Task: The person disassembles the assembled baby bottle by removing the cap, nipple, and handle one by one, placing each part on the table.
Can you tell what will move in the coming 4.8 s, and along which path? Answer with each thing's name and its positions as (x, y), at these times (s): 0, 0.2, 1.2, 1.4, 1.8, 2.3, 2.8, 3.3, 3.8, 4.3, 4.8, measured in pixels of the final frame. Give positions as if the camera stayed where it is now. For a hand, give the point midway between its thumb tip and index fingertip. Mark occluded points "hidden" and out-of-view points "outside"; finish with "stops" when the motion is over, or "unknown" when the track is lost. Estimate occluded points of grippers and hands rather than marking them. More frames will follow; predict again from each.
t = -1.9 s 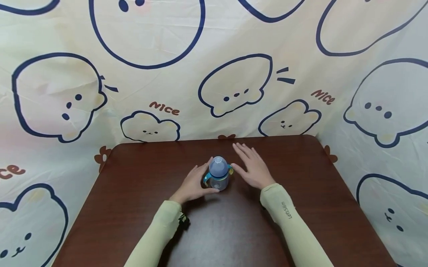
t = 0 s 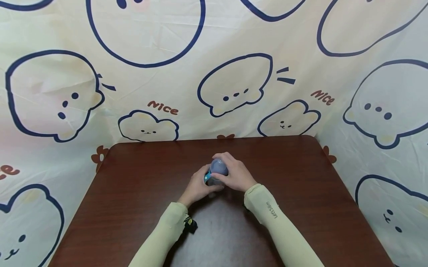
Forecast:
translucent bottle cap: (219, 166) (221, 166) (233, 164) stops
right hand: (208, 167) (210, 165) (223, 163) stops

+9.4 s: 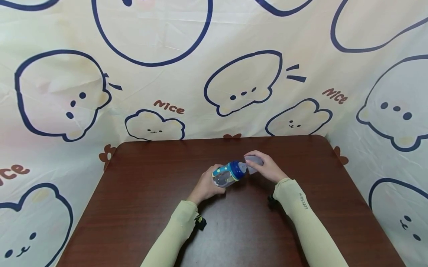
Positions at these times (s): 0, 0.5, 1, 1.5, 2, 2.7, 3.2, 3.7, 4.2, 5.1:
translucent bottle cap: (254, 163) (258, 162) (262, 160) (267, 159) (270, 157) (274, 155) (274, 155) (276, 155) (277, 156) (281, 155)
right hand: (241, 158) (247, 156) (251, 156) (256, 154) (261, 151) (265, 151) (266, 151) (267, 152) (270, 153) (274, 153)

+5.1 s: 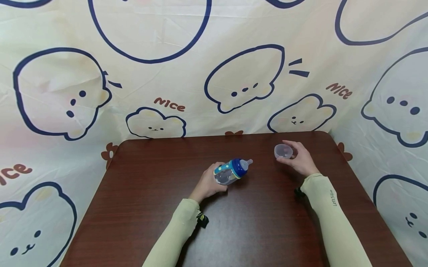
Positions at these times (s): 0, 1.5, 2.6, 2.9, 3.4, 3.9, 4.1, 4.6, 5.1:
translucent bottle cap: (284, 152) (294, 150) stops
right hand: (277, 150) (287, 149) (290, 151) (289, 151) (289, 151) (287, 141) (277, 139) (244, 152) (233, 162)

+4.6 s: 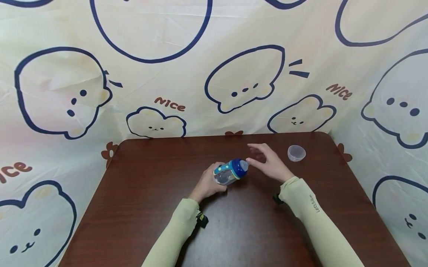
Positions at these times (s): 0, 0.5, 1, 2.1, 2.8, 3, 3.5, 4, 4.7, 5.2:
right hand: (244, 152) (233, 162) (230, 164) (230, 168) (232, 163) stops

